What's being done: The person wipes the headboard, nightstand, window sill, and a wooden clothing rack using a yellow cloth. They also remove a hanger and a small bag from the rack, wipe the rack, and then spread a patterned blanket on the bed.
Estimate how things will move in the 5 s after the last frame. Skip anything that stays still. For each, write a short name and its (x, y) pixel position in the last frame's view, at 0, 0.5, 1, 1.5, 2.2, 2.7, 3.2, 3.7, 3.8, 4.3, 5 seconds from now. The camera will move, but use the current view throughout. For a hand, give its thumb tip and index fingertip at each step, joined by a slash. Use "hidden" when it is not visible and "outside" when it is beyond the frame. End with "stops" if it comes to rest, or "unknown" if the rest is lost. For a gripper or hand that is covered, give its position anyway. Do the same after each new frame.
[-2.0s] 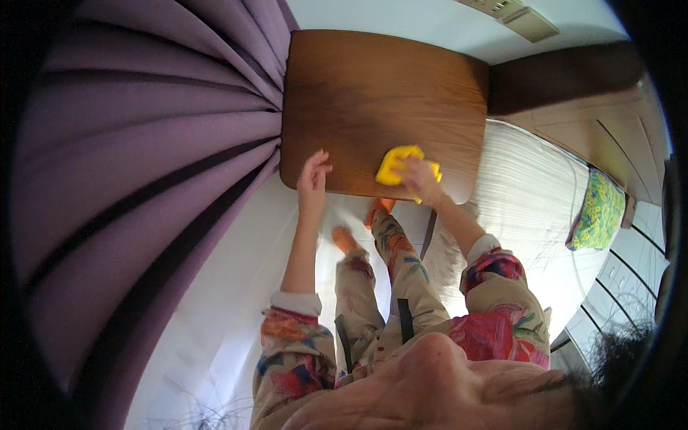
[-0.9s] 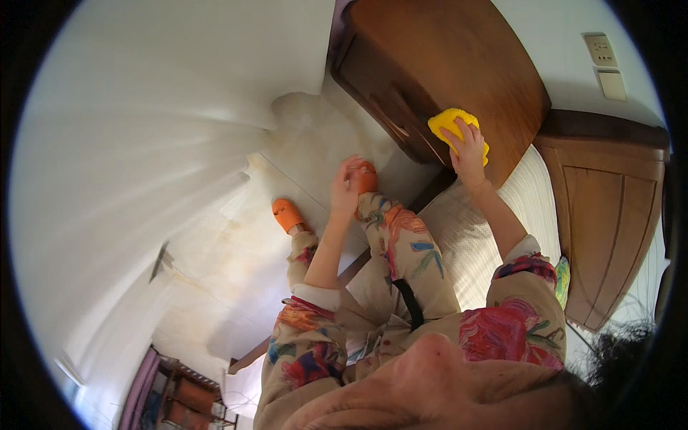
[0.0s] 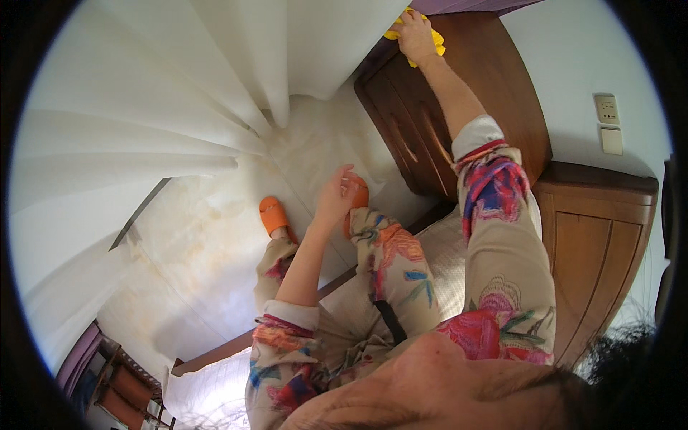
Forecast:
yellow cloth: (417, 34) (482, 200) (430, 194) (402, 168) (464, 196) (403, 56) (452, 190) (421, 84) (445, 135) (404, 121) (397, 110)
left hand: (356, 186)/(354, 165) (363, 180)/(363, 160) (389, 186)/(396, 168) (378, 165)/(387, 165) (379, 162)/(379, 156) (368, 160)/(366, 152) (382, 165)/(379, 154) (379, 160)/(376, 150) (376, 159)/(373, 149) (362, 165)/(359, 155) (373, 168)/(372, 156)
right hand: (403, 38)/(390, 29) (476, 207)/(469, 196) (462, 181)/(445, 169) (411, 191)/(400, 177) (455, 202)/(450, 189) (397, 72)/(393, 57) (447, 198)/(440, 182) (422, 107)/(417, 92) (443, 153)/(438, 138) (406, 134)/(399, 119) (395, 121)/(390, 106)

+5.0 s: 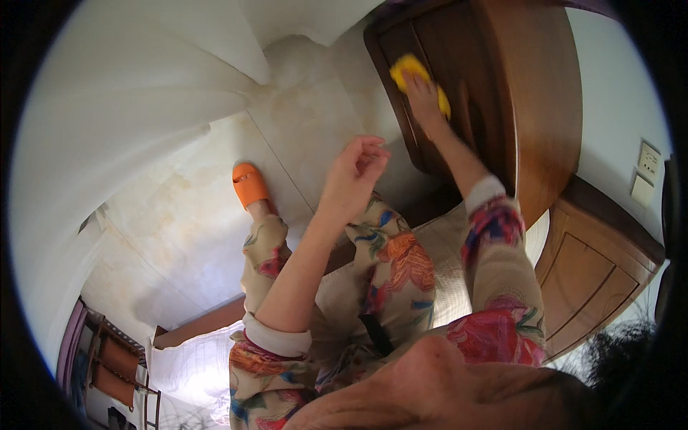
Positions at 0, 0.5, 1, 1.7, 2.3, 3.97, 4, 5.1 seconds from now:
yellow cloth: (415, 80) (390, 89) (416, 140) (432, 151) (459, 195) (600, 171) (611, 178) (628, 169)
left hand: (382, 160)/(381, 142) (331, 164)/(330, 144) (357, 175)/(358, 156) (377, 174)/(377, 156) (350, 153)/(350, 137) (595, 135)/(604, 139) (605, 135)/(615, 142) (638, 136)/(637, 146)
right hand: (410, 91)/(406, 72) (385, 100)/(379, 87) (409, 151)/(406, 142) (427, 162)/(420, 149) (449, 204)/(443, 193) (587, 182)/(604, 172) (600, 187)/(616, 181) (624, 171)/(630, 180)

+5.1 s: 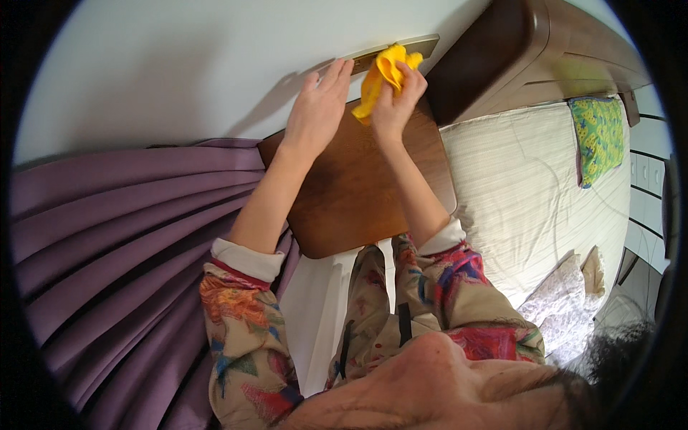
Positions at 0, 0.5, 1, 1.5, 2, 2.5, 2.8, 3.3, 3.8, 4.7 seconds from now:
yellow cloth: (385, 73) (357, 70) (427, 46) (431, 44) (424, 157) (383, 276) (395, 331) (403, 374) (340, 394) (249, 330)
sheer white curtain: (317, 317) (317, 317) (317, 317) (317, 317) (317, 317) (317, 317) (317, 317) (317, 317) (244, 420) outside
left hand: (333, 96)/(345, 74) (316, 102)/(323, 76) (382, 91)/(390, 66) (374, 86)/(384, 63) (384, 144)/(367, 117) (367, 293)/(362, 277) (391, 344)/(386, 331) outside outside outside
right hand: (389, 80)/(399, 64) (347, 88)/(347, 74) (423, 72)/(417, 54) (426, 62)/(427, 43) (442, 152)/(428, 134) (389, 272)/(375, 254) (401, 336)/(380, 323) (408, 376)/(389, 372) (342, 395)/(313, 394) (258, 329)/(240, 328)

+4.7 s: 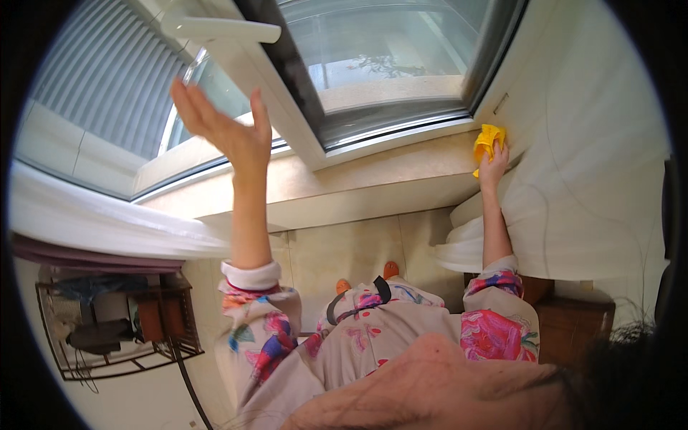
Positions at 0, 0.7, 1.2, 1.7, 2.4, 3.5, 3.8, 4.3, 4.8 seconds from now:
yellow cloth: (488, 144) (488, 153) (321, 168) (275, 210) (296, 207) (245, 160) (182, 189) (147, 214) (227, 187)
white-framed window sash: (376, 64) (342, 79) (330, 86) (323, 90) (293, 80) (249, 122) stops
sheer white curtain: (102, 220) (102, 220) (102, 220) (102, 220) (102, 220) (112, 232) (101, 244) (90, 252) (109, 221)
left hand: (263, 88)/(199, 79) outside unknown
right hand: (485, 152)/(494, 139) (481, 156)/(484, 143) (309, 176)/(309, 165) (262, 198)/(254, 191) (278, 185)/(270, 187) (241, 172)/(241, 156) (184, 198)/(180, 189) (153, 212)/(148, 216) (232, 183)/(226, 187)

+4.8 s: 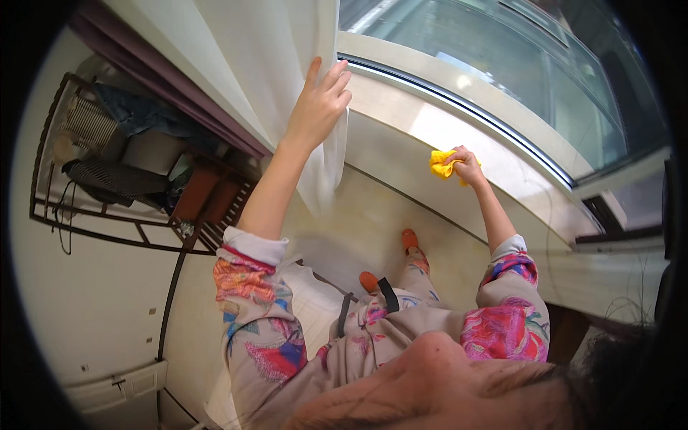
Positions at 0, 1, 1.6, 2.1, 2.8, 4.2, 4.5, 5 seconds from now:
yellow cloth: (445, 163) (334, 244) (286, 229) (242, 252) (200, 198) (60, 160) (54, 200) (62, 155)
sheer white curtain: (279, 70) (59, 185) stops
left hand: (338, 97)/(339, 99) (313, 255)/(317, 241) (262, 268)/(267, 258) (238, 254)/(239, 247) (184, 230)/(182, 229) (65, 230)/(68, 228) (63, 247)/(66, 247) (65, 226)/(67, 222)
right hand: (454, 165)/(445, 163) (342, 250)/(333, 217) (283, 232)/(272, 208) (242, 257)/(237, 239) (200, 197)/(197, 194) (63, 154)/(57, 158) (55, 197)/(51, 204) (68, 150)/(61, 155)

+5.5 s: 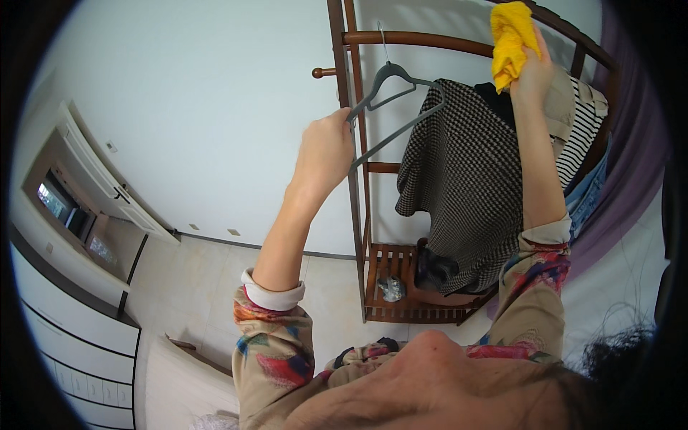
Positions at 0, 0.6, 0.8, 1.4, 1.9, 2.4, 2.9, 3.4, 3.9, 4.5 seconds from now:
yellow cloth: (512, 43) (480, 24) (457, 93) (387, 237) (357, 256) (361, 254) (393, 292) (389, 222) (464, 179) (387, 228)
gray clothes hanger: (389, 102) (389, 103) (388, 103) (353, 135) stops
houndstooth jacket: (464, 177) (464, 177) (464, 177) (464, 177) (464, 177) (464, 177) (464, 177) (498, 190) (538, 206) (512, 205)
left hand: (343, 123)/(345, 114) (352, 130)/(355, 118) (364, 140)/(363, 125) (361, 206)/(352, 189) (356, 206)/(350, 198) (360, 208)/(354, 199) (410, 199)/(391, 175) (464, 185)/(460, 176) (487, 210)/(490, 204) (450, 196)/(452, 187)
right hand: (526, 40)/(528, 22) (491, 1)/outside (476, 104)/(482, 70) (393, 244)/(389, 223) (363, 257)/(355, 255) (361, 256)/(357, 251) (397, 294)/(395, 278) (392, 223)/(395, 207) (460, 186)/(455, 172) (392, 229)/(386, 215)

